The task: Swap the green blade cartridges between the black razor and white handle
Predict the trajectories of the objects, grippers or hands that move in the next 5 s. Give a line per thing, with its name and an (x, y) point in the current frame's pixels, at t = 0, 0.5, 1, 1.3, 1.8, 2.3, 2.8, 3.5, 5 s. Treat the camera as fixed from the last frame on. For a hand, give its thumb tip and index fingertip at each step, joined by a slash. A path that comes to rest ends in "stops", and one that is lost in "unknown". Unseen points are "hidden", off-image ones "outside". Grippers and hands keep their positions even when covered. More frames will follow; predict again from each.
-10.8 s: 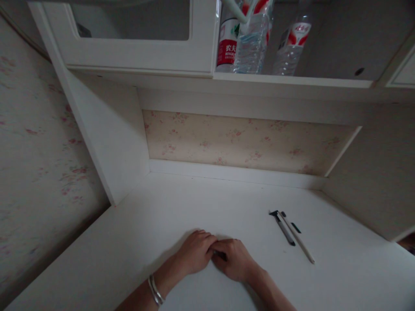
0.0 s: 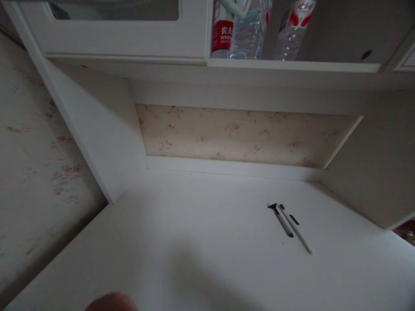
razor with green head and grey-black handle: (281, 219) (281, 219) (281, 219) (281, 219) (281, 219) (281, 218) (232, 218) (216, 228) (214, 220)

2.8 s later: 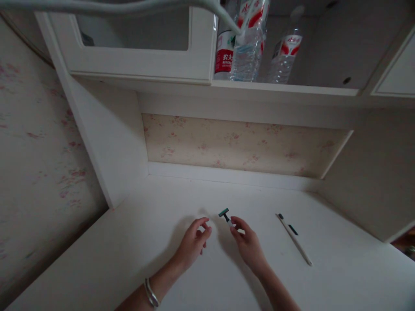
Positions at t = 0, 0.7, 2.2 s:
razor with green head and grey-black handle: (231, 225) (216, 235) (214, 227)
left hand: (210, 230)/(210, 222) (207, 227)/(210, 223) (211, 239)/(213, 245)
right hand: (233, 227)/(231, 219) (218, 240)/(215, 230) (226, 230)/(225, 222)

